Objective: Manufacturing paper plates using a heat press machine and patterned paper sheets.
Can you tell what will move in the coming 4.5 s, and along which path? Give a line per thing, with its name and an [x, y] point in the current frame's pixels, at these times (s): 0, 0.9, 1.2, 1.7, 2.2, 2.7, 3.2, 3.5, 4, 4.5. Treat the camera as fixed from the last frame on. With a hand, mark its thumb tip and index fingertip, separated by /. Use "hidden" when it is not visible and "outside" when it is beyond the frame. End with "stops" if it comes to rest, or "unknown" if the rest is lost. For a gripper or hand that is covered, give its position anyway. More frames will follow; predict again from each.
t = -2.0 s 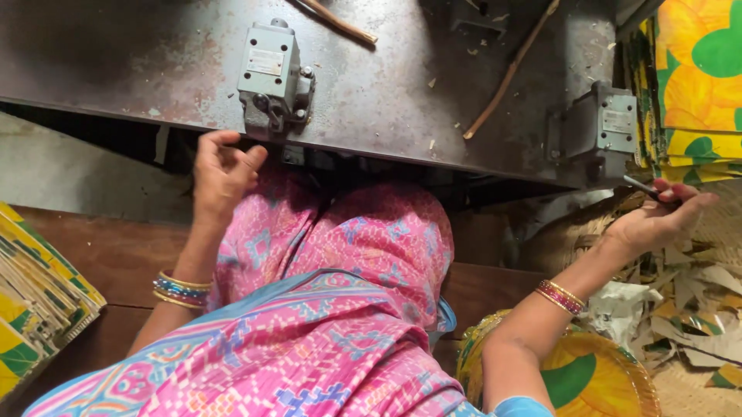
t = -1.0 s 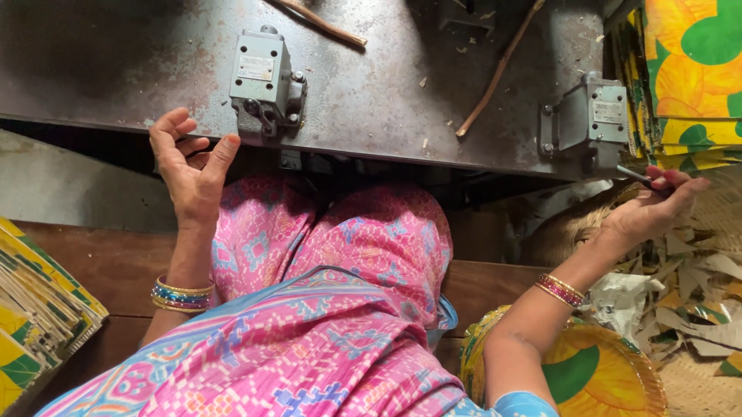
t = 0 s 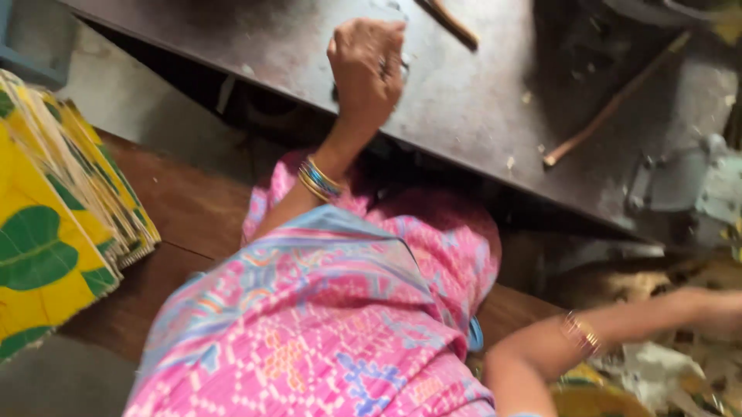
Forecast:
orange and green paper plate: hidden outside outside outside outside [712, 345] outside outside outside hidden
yellow-green paper trim scrap: hidden outside outside [268, 59] [268, 59] [246, 105] [452, 204] [670, 310] hidden hidden
left hand: [401, 39]/[401, 25] [389, 43]/[387, 16] [400, 53]/[390, 29] [401, 43]/[391, 18] [400, 44]/[395, 25] [228, 131]/[225, 130] [283, 114]/[294, 120] [562, 284]/[575, 281] [446, 283]/[453, 271] outside

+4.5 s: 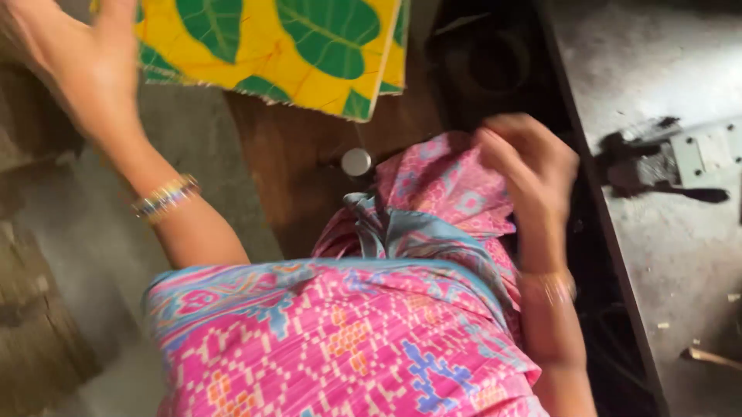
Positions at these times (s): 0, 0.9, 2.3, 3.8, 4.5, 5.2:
black valve lever: [693, 192] [693, 192] [693, 192] [661, 173] [656, 170] [655, 169]
yellow leaf-print paper sheet / plate: [267, 41] [328, 44] outside outside outside outside
left hand: [142, 11]/outside [156, 42]/[131, 13] [659, 35]/[648, 21] outside outside outside
right hand: [492, 138]/[493, 136] [498, 159]/[504, 114] outside [713, 164]/[688, 163] [708, 159]/[689, 159] [705, 160]/[684, 160]

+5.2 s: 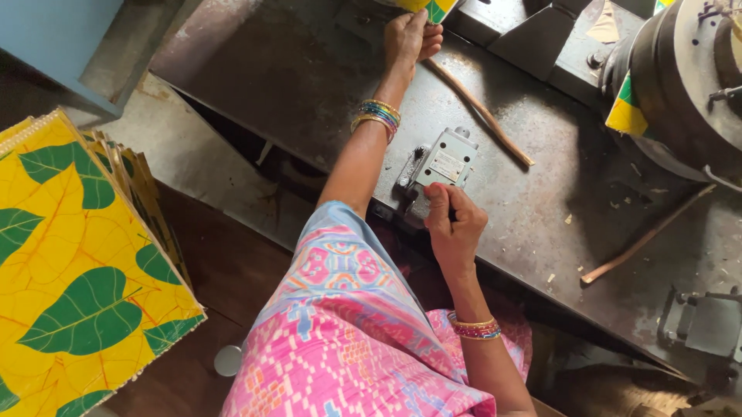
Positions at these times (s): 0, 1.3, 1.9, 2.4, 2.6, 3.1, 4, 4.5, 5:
black valve lever: [428, 199] [443, 219] [462, 226] [463, 221] [465, 221] [469, 224] [469, 226] [471, 217] hidden
left hand: [423, 8]/[432, 16] [465, 239]/[456, 258] [487, 249]/[479, 260] [486, 246]/[485, 249] [488, 246]/[487, 248] [490, 246]/[491, 247] [490, 244]/[491, 244] [502, 235]/[490, 238] [545, 178]/[534, 174]
right hand: [435, 186]/[429, 190] [520, 296]/[529, 287] [477, 309]/[483, 301] [477, 311]/[483, 303] stops

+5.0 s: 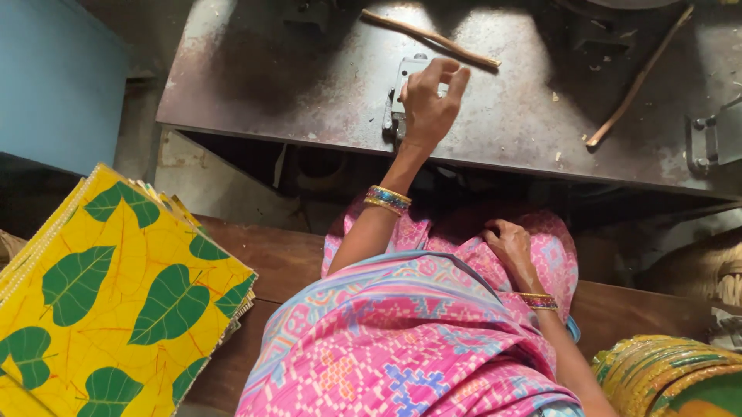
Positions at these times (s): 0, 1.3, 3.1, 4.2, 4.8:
yellow-green paper trim scrap: hidden hidden [516, 146] outside [626, 192]
left hand: [465, 70]/[459, 73] [463, 40]/[457, 44] [663, 185]/[647, 157] outside [655, 143]/[651, 157]
right hand: [485, 229]/[487, 223] [496, 78]/[493, 75] outside outside outside

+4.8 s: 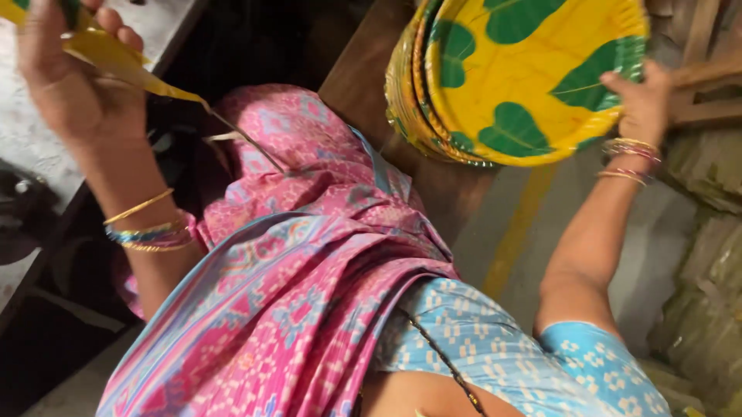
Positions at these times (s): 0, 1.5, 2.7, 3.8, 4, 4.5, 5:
yellow leaf-print paper sheet / plate: [536, 70] hidden [521, 58] stops
left hand: [40, 7]/[71, 20] outside unknown
right hand: [610, 74]/[622, 56] [75, 153]/[62, 145] outside outside outside outside outside

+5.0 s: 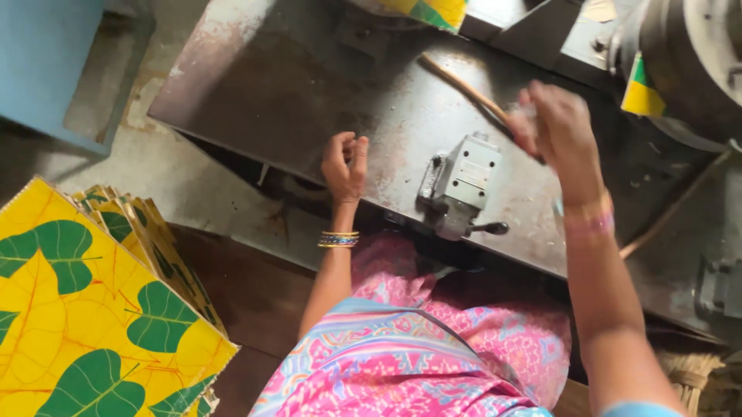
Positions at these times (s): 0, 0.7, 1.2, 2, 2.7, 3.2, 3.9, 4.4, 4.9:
black valve lever: [489, 228] [489, 278] [532, 282] [519, 270] [536, 258] [568, 263] [578, 270] [580, 263] [582, 255]
crumpled newspaper snack packet: outside outside outside outside hidden hidden [594, 389] [617, 398] [571, 407]
left hand: [368, 139]/[358, 135] [528, 299]/[525, 293] [541, 293]/[536, 286] [521, 274]/[522, 263] [541, 270]/[539, 251] [573, 285]/[563, 274] [585, 294]/[569, 278] [591, 285]/[605, 274] [588, 304]/[587, 283]
right hand: [541, 89]/[526, 103] [583, 310]/[577, 306] [558, 347]/[552, 345] [540, 347]/[533, 350] [593, 361]/[593, 359] unknown

